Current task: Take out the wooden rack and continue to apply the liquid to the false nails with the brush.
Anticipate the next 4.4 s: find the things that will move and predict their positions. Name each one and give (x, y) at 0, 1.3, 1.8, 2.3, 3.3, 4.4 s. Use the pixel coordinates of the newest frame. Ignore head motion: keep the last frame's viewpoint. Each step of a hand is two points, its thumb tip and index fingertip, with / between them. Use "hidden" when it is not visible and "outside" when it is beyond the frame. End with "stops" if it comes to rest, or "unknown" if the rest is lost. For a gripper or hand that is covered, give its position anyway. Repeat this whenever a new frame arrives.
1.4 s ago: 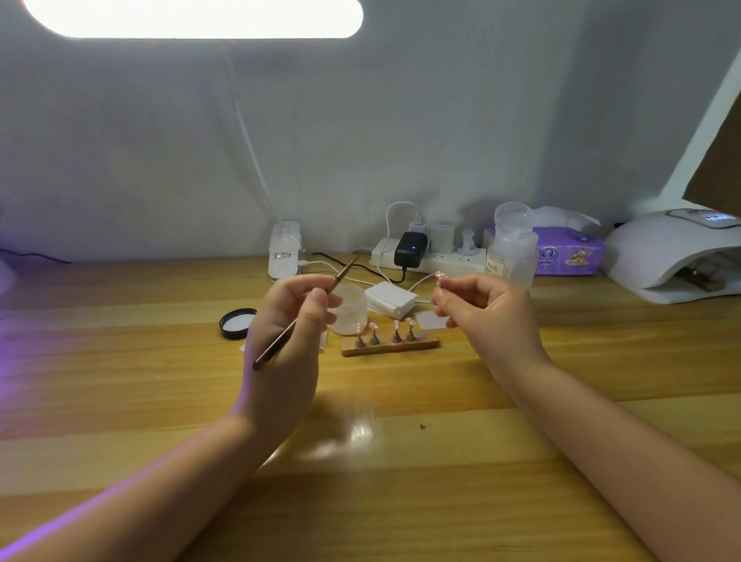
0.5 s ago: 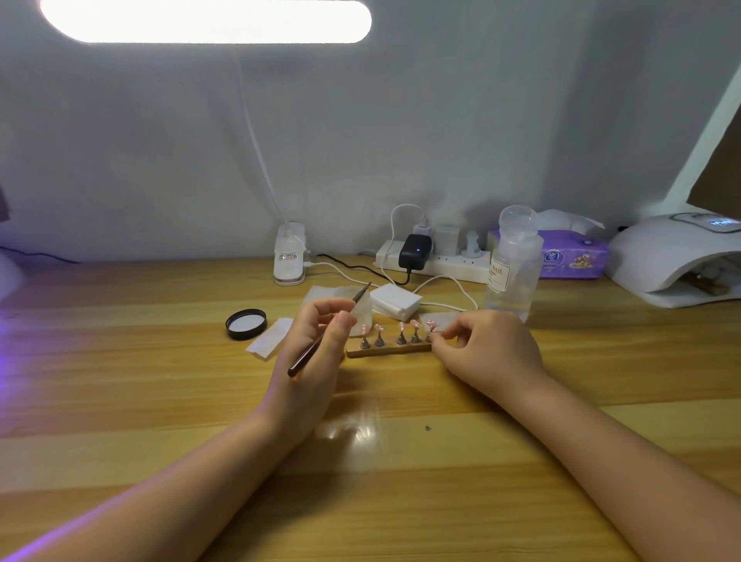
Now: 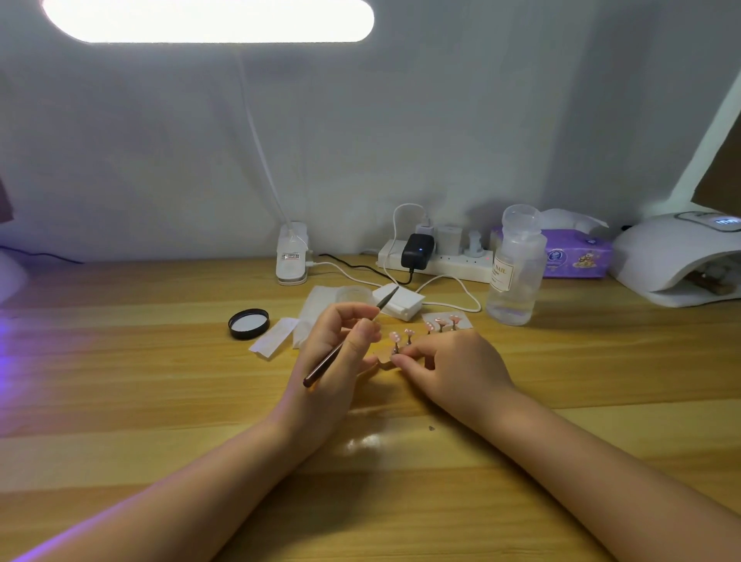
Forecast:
brown nail brush: (351, 337) (358, 320) (359, 325) (356, 327) (329, 333) (361, 369)
pink false nail on a metal stand: (396, 343) (432, 270) (428, 275) (427, 277) (419, 335) (424, 312)
left hand: (369, 327)/(379, 314) (378, 302)/(390, 276) (376, 309)/(391, 285) (373, 307)/(393, 291) (347, 311)/(363, 298) (379, 348)/(393, 341)
right hand: (391, 349)/(392, 347) (433, 277)/(432, 268) (429, 282)/(426, 263) (429, 284)/(426, 268) (417, 339)/(415, 338) (430, 314)/(425, 306)

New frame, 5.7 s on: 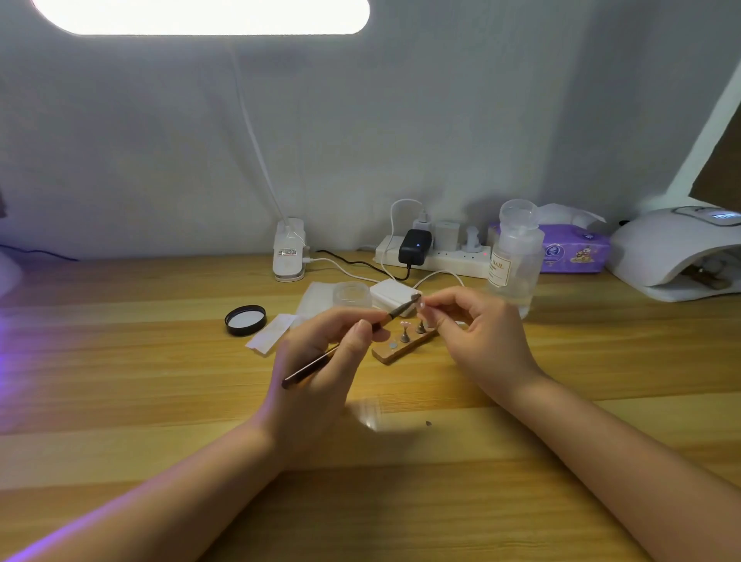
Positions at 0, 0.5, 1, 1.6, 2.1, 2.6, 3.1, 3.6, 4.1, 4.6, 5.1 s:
brown nail brush: (351, 342) (346, 338) (350, 352) (351, 350) (363, 351) (361, 351) (364, 352) (361, 351) (353, 346) (348, 346) (343, 344)
left hand: (363, 323)/(386, 309) (357, 318)/(378, 312) (365, 331)/(387, 322) (370, 333)/(386, 322) (388, 339)/(388, 316) (386, 338)/(390, 320) (384, 338)/(393, 321) (383, 335)/(389, 320) (376, 328)/(385, 318) (363, 325)/(381, 319) (359, 322)/(374, 316)

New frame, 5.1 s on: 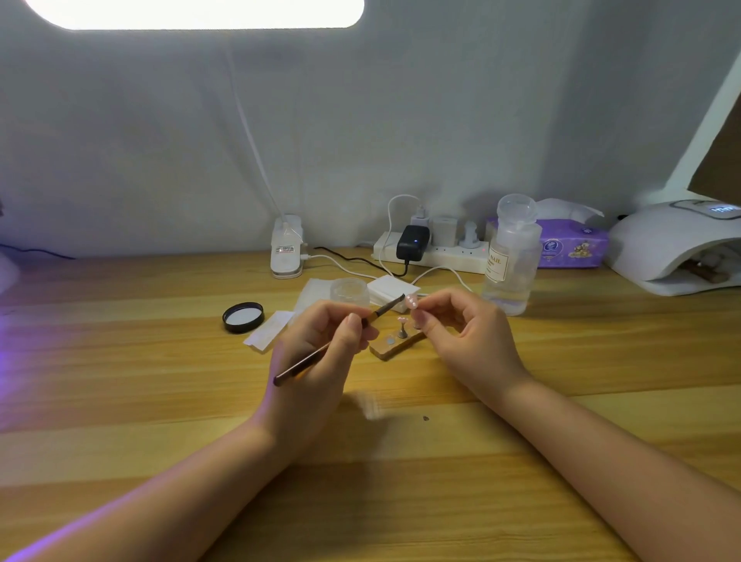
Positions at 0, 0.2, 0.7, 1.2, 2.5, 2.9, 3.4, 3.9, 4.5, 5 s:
brown nail brush: (339, 340) (343, 343) (344, 336) (342, 337) (356, 359) (355, 355) (349, 343) (340, 333) (342, 334) (346, 351)
left hand: (355, 317)/(371, 311) (362, 323)/(376, 318) (365, 319)/(376, 308) (359, 321)/(373, 307) (381, 340)/(397, 330) (378, 336)/(395, 324) (367, 327)/(383, 316) (357, 317)/(373, 305) (361, 316)/(377, 311) (368, 330)/(388, 324)

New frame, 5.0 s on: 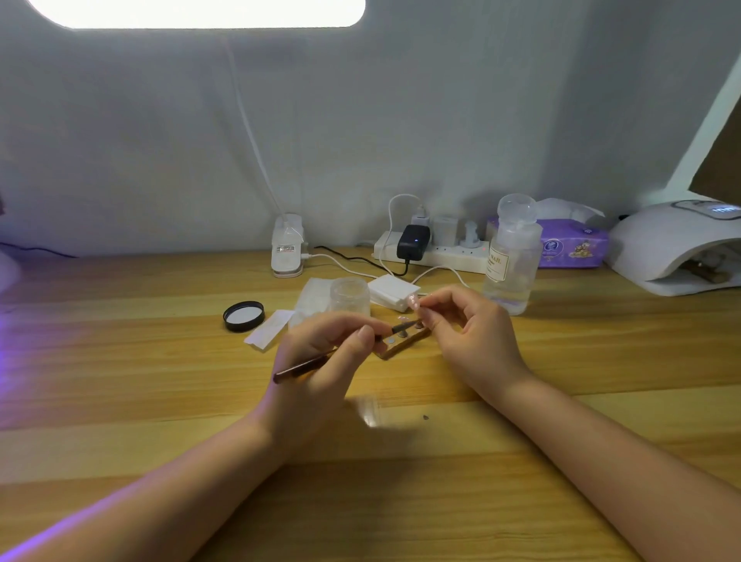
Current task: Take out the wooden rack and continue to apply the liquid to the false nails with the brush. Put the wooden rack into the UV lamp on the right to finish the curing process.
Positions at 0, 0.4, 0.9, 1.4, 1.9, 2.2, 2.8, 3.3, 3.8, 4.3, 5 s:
brown nail brush: (346, 350) (335, 330) (344, 348) (342, 342) (349, 338) (356, 337) (360, 340) (363, 341) (355, 336) (347, 331) (521, 325)
wooden nail rack: (411, 336) (411, 336) (411, 336) (411, 336) (411, 336) (411, 336) (411, 338) (413, 336) (407, 336) (411, 342) outside
pink false nail on a metal stand: hidden hidden hidden hidden hidden hidden (439, 305) (440, 307) (442, 316) (449, 330) outside
pink false nail on a metal stand: (415, 304) (412, 304) (413, 304) (417, 301) (425, 294) (411, 300) (393, 336) (393, 337) (376, 330) (375, 327) (720, 273)
left hand: (369, 329)/(389, 323) (355, 311)/(373, 306) (367, 325)/(388, 316) (358, 317)/(379, 312) (364, 316)/(382, 309) (379, 348)/(378, 317) (365, 353)/(380, 315) (383, 357)/(384, 314) (374, 349)/(373, 304) (366, 347)/(368, 309) (572, 328)/(556, 300)
right hand: (421, 310)/(414, 302) (415, 312)/(412, 303) (420, 310)/(413, 300) (419, 309)/(414, 299) (425, 301)/(423, 291) (409, 310)/(407, 303) (387, 340)/(388, 344) (450, 314)/(462, 326) (448, 326)/(445, 322) (447, 351)/(453, 341) outside

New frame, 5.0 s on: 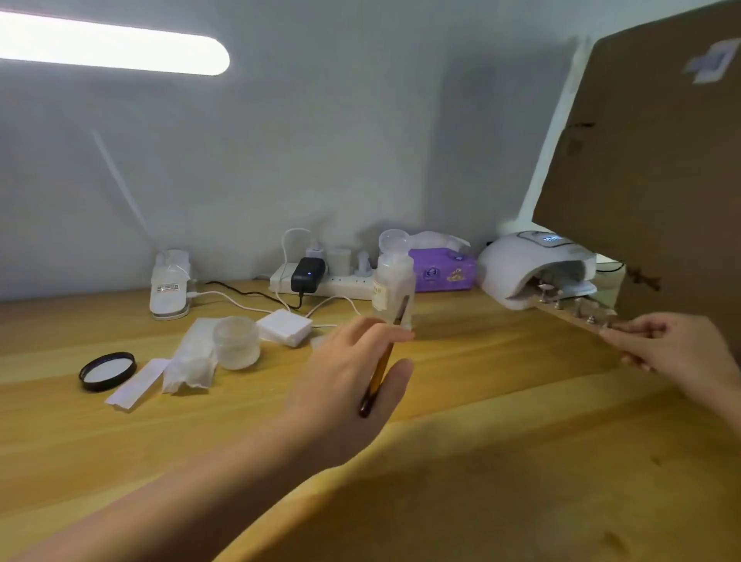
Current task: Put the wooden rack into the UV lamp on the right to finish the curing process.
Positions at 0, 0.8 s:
brown nail brush: (384, 356) (441, 363)
wooden nail rack: (573, 317) (543, 298)
left hand: (419, 356)/(415, 329) (464, 366)/(463, 335)
right hand: (599, 337)/(612, 338) (542, 299)/(548, 312)

